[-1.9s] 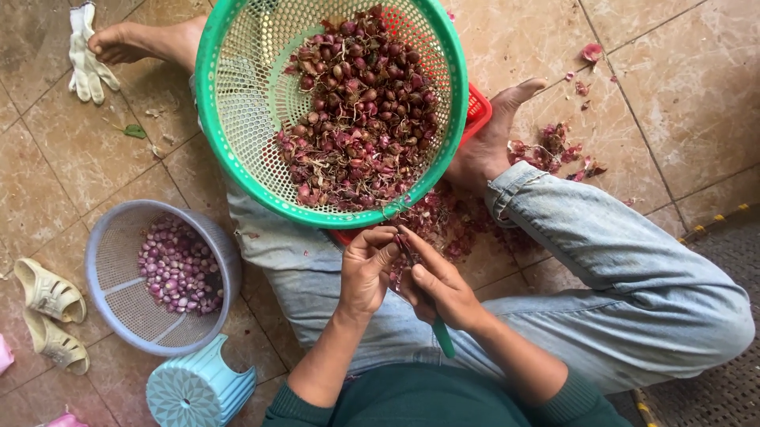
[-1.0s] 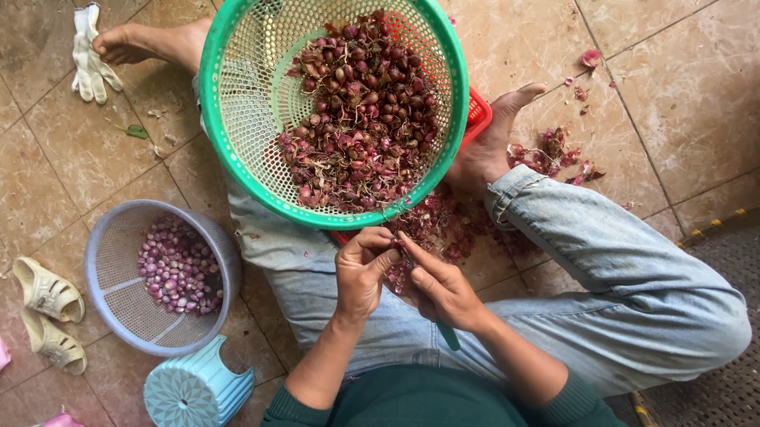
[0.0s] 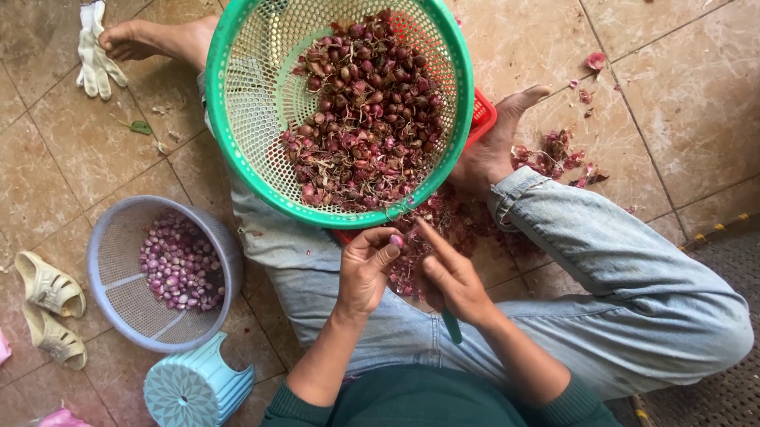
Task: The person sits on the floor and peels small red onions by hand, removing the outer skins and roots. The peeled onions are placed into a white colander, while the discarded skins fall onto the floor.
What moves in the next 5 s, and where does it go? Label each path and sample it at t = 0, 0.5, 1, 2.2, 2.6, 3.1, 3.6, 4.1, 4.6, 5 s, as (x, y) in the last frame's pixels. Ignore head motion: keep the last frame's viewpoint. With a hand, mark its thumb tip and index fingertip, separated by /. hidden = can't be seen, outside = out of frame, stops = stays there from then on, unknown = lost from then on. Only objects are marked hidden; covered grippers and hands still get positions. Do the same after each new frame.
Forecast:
small red onion: hidden hidden hidden hidden hidden hidden hidden hidden (357, 198) (396, 231)
left hand: (396, 246)/(393, 231) (397, 249)/(393, 234) (398, 249)/(393, 234) (388, 243)/(387, 222) (391, 245)/(390, 228) (388, 254)/(383, 229) (207, 237)/(185, 224) (322, 120)/(325, 116) (348, 196)/(358, 189) (395, 227)/(398, 222)
right hand: (430, 260)/(421, 221) (423, 262)/(409, 229) (420, 264)/(408, 233) (431, 254)/(421, 221) (416, 270)/(403, 231) (416, 261)/(404, 228) (427, 246)/(422, 217) (425, 247)/(420, 223) (425, 259)/(418, 219) (421, 266)/(410, 227)

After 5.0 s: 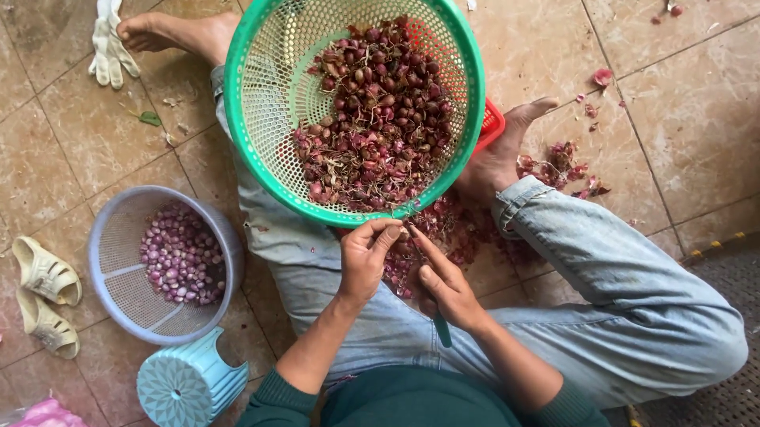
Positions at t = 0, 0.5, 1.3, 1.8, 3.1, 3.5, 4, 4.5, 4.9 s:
small red onion: (401, 231) (405, 239) (404, 245) (397, 246) (396, 245) (389, 241) (397, 248) (400, 250) (400, 242)
left hand: (400, 228)/(403, 223) (402, 242)/(403, 230) (408, 256)/(401, 240) (402, 262)/(399, 236) (398, 249)/(391, 238) (385, 245)/(382, 234) (400, 254)/(394, 248) (401, 252)/(397, 248) (396, 246)/(395, 238)
right hand: (425, 267)/(415, 229) (422, 271)/(415, 231) (432, 265)/(407, 239) (415, 280)/(405, 238) (417, 273)/(403, 241) (431, 264)/(417, 237) (411, 278)/(399, 244) (419, 270)/(407, 243) (421, 266)/(413, 239)

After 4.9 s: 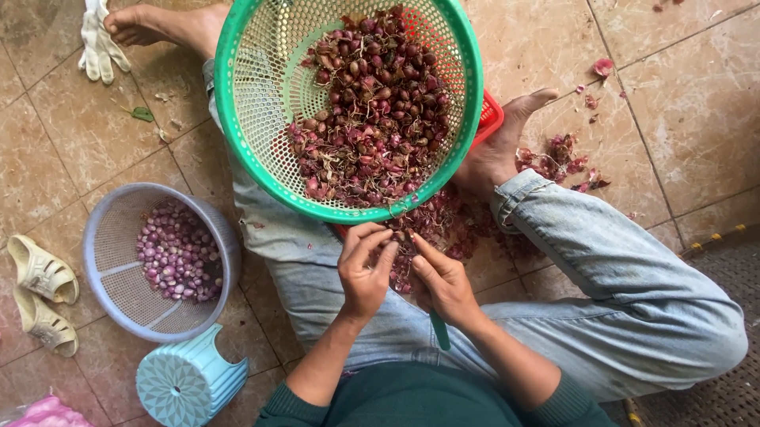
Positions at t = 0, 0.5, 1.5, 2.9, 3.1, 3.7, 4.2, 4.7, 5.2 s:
right hand: (419, 261)/(411, 234) (432, 248)/(421, 225) (419, 265)/(405, 234) (416, 270)/(401, 239) (417, 265)/(404, 232) (410, 276)/(402, 229) (409, 277)/(397, 237) stops

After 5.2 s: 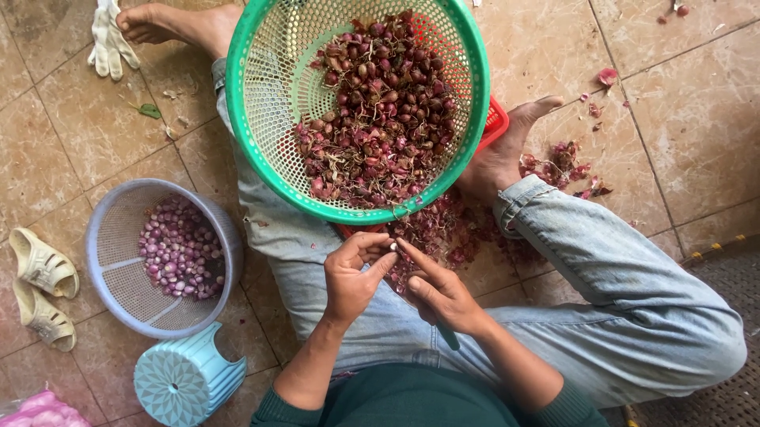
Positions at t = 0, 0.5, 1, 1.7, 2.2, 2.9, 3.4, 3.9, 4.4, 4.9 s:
right hand: (412, 281)/(399, 243) (414, 276)/(400, 245) (409, 282)/(400, 239) (414, 280)/(402, 240) (412, 276)/(399, 244) (423, 269)/(408, 234) (417, 275)/(403, 241) (413, 278)/(400, 240) (419, 271)/(404, 241) (428, 263)/(416, 229)

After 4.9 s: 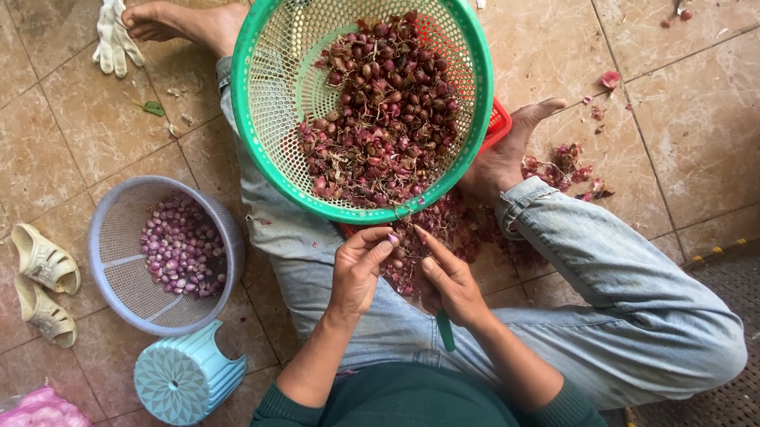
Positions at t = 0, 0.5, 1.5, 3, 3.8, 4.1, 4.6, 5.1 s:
green-handled knife: (443, 320) (440, 328) (442, 328) (446, 298) (440, 307) (439, 314) (454, 330) (448, 329)
small red onion: hidden hidden hidden hidden (339, 156) (376, 193) (416, 238) (415, 243)
left hand: (390, 245)/(392, 232) (397, 248)/(394, 242) (399, 253)/(396, 250) (326, 146)/(324, 148) (339, 157)/(336, 153) (372, 194)/(371, 180) (418, 245)/(414, 234) (418, 250)/(412, 241)
right hand: (429, 263)/(418, 229) (422, 271)/(407, 237) (417, 274)/(402, 239) (454, 234)/(438, 233) (439, 247)/(427, 222) (440, 258)/(428, 224) (427, 272)/(425, 232) (420, 269)/(416, 234)

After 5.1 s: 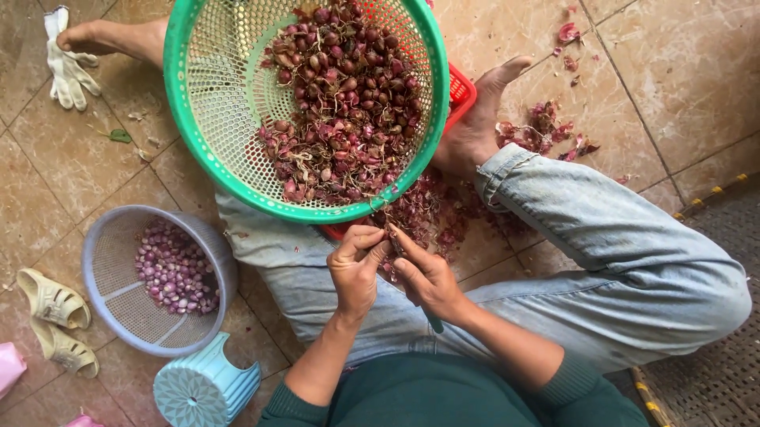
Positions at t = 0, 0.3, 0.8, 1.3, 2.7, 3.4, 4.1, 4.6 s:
right hand: (396, 260)/(386, 225) (407, 253)/(395, 224) stops

